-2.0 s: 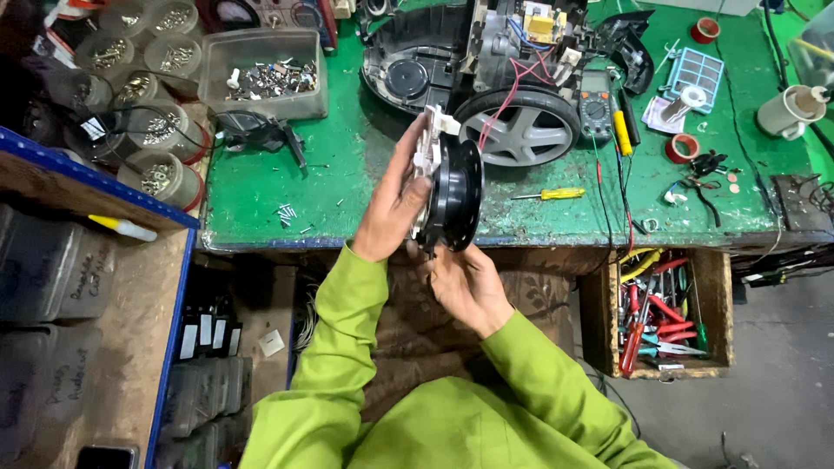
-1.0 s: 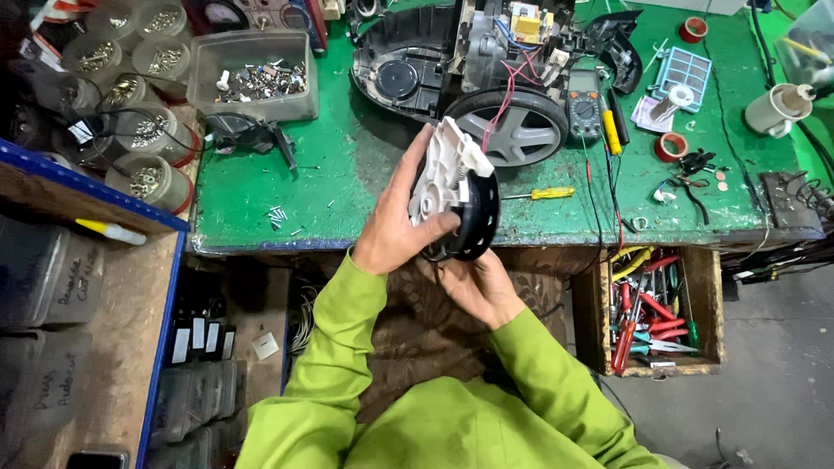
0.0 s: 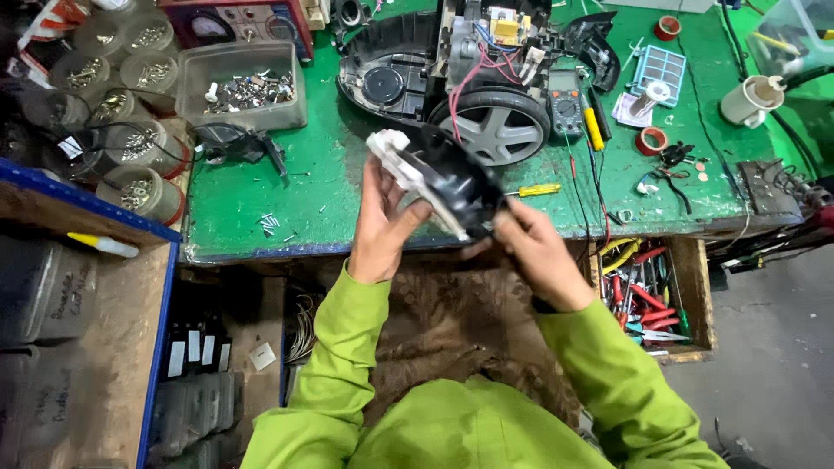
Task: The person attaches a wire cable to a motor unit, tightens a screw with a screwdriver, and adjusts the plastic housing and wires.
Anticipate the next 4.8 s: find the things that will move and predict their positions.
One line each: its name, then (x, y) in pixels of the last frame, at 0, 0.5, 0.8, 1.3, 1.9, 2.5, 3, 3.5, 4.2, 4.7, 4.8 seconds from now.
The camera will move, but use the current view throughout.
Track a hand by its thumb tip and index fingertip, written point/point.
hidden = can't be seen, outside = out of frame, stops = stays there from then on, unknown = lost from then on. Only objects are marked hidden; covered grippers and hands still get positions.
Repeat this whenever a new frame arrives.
black cord reel with white plastic housing and attached cable: (439, 184) (475, 187) (469, 194) (466, 205) (469, 208) (479, 212) stops
left hand: (432, 206)/(381, 136) (457, 205)/(438, 150) (452, 203)/(432, 143) (448, 206)/(428, 152) (484, 239)/(472, 156) (490, 230)/(514, 183) (485, 236)/(522, 193) (481, 237)/(522, 203) stops
right hand: (489, 210)/(477, 219) (514, 200)/(501, 199) (511, 201)/(490, 203) (506, 232)/(495, 193) (496, 233)/(505, 203) (495, 237)/(503, 206) (489, 245)/(499, 205) stops

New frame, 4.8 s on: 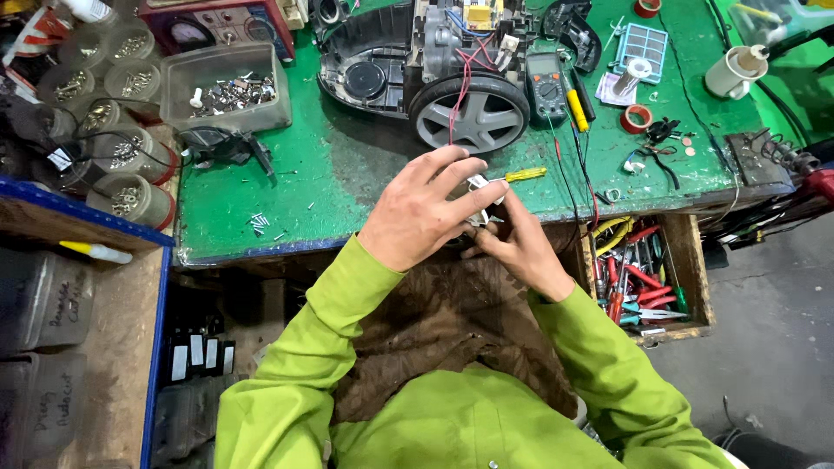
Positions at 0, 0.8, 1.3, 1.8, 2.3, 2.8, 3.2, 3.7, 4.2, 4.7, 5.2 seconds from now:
black cord reel with white plastic housing and attached cable: (467, 202) (467, 203) (468, 201) (469, 202) (468, 202) (466, 199) (460, 198) (438, 192) (429, 202) (418, 200) (409, 197)
left hand: (464, 222)/(502, 185) (463, 223)/(501, 184) (464, 224)/(500, 183) (465, 225)/(500, 186) (467, 223)/(499, 185) (463, 222)/(497, 182) (462, 220)/(490, 178) (444, 207)/(437, 154) (417, 213)/(384, 160) (394, 211)/(359, 155) (396, 209)/(358, 153)
right hand: (478, 232)/(485, 188) (476, 232)/(484, 188) (475, 234)/(482, 187) (479, 236)/(482, 190) (484, 234)/(487, 189) (484, 229)/(487, 188) (476, 232)/(484, 183) (483, 243)/(485, 197) (476, 242)/(478, 209) (465, 234)/(473, 204) (467, 252)/(469, 251)

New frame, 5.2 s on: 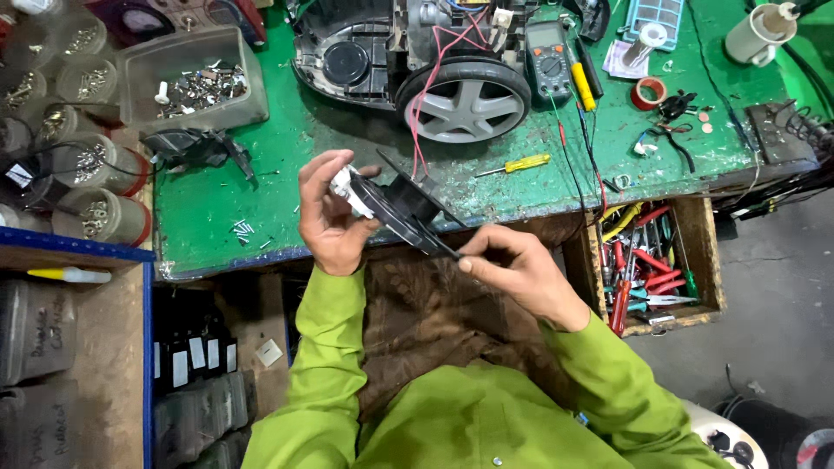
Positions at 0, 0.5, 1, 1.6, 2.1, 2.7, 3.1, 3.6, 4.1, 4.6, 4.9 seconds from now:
black cord reel with white plastic housing and attached cable: (396, 205) (369, 177) (395, 176) (437, 202) (446, 201) (447, 202) (448, 211) (428, 208) (430, 210) (437, 209) (429, 200)
left hand: (381, 220)/(335, 159) (330, 172)/(303, 136) (359, 176)/(322, 140) (429, 212)/(376, 158) (441, 214)/(394, 164) (441, 215)/(397, 163) (444, 223)/(399, 167) (420, 225)/(359, 161) (430, 234)/(381, 165) (451, 258)/(413, 171) (439, 239)/(401, 148)
right hand: (463, 260)/(465, 259) (501, 276)/(489, 259) (604, 393)/(610, 349) (477, 273)/(507, 191) (482, 251)/(501, 200) (480, 249)/(500, 201) (481, 249)/(499, 207) (466, 251)/(486, 207) (481, 243)/(469, 191) (438, 206)/(437, 153) (453, 226)/(441, 138)

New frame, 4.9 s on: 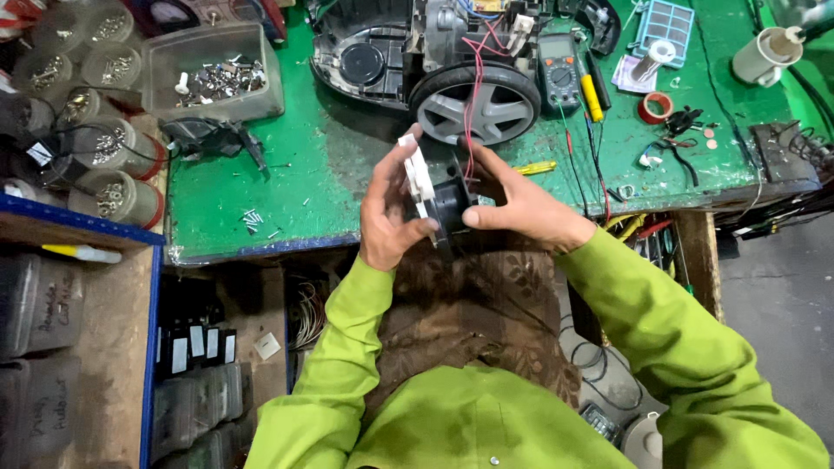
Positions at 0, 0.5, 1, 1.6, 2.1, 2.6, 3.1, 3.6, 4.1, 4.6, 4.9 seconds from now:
black cord reel with white plastic housing and attached cable: (440, 198) (433, 200) (425, 203) (437, 201) (426, 180) (426, 190) (439, 196) (434, 188) (431, 197) (425, 199) (425, 200)
left hand: (448, 235)/(416, 147) (419, 218)/(400, 136) (393, 221)/(381, 144) (439, 244)/(407, 150) (402, 180)/(387, 111) (393, 183)/(379, 122) (448, 233)/(408, 143) (419, 192)/(392, 123) (415, 205)/(385, 133) (399, 199)/(377, 137) (398, 198)/(379, 136)
right hand: (462, 224)/(454, 140) (455, 254)/(472, 121) (439, 244)/(462, 128) (444, 217)/(444, 155) (452, 233)/(457, 104) (459, 257)/(465, 103) (449, 207)/(448, 145) (466, 234)/(459, 124) (466, 244)/(464, 110) (461, 249)/(460, 120) (461, 253)/(461, 120)

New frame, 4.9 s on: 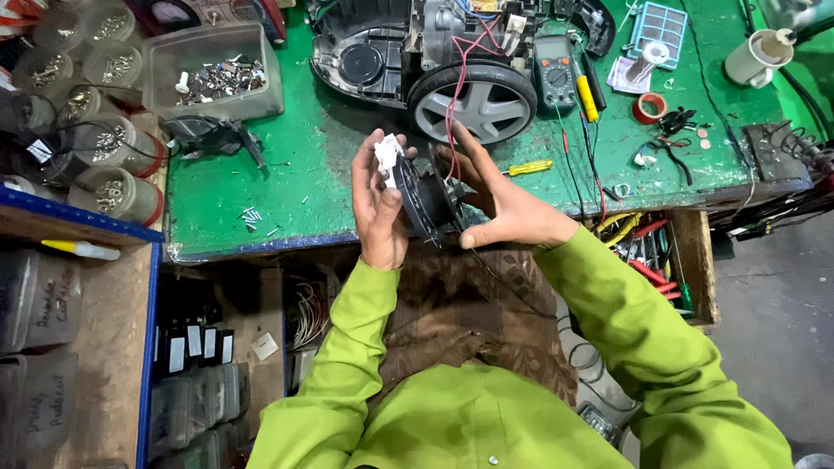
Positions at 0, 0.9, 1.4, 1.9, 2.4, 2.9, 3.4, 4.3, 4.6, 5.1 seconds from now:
right hand: (458, 248)/(458, 117) (457, 245)/(458, 117) (458, 246)/(456, 120) (456, 246)/(455, 120) (457, 246)/(455, 121) (459, 245)/(456, 122) (460, 243)/(458, 121) (459, 229)/(459, 123) (457, 212)/(455, 130) (456, 235)/(458, 121)

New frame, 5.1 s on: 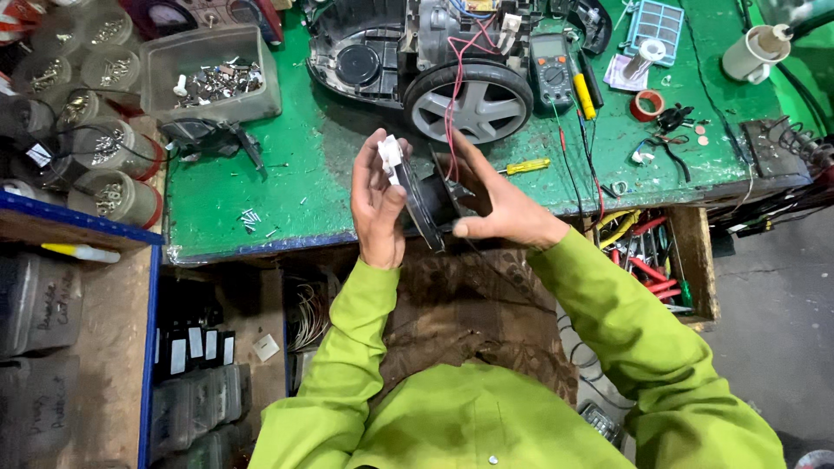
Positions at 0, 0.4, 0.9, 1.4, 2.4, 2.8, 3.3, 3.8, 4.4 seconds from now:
black cord reel with white plastic housing and attached cable: (422, 194) (422, 192) (429, 195) (437, 203) (439, 201) stops
left hand: (400, 189)/(378, 134) (413, 200)/(377, 135) (421, 204)/(387, 136) (467, 262)/(404, 137) (461, 243)/(450, 197) (473, 257)/(471, 227) (474, 255)/(480, 240) stops
right hand: (454, 234)/(454, 121) (448, 211)/(449, 116) (457, 218)/(453, 120) (458, 206)/(450, 125) (452, 191)/(433, 159) (458, 188)/(431, 178) (466, 172)/(429, 192) stops

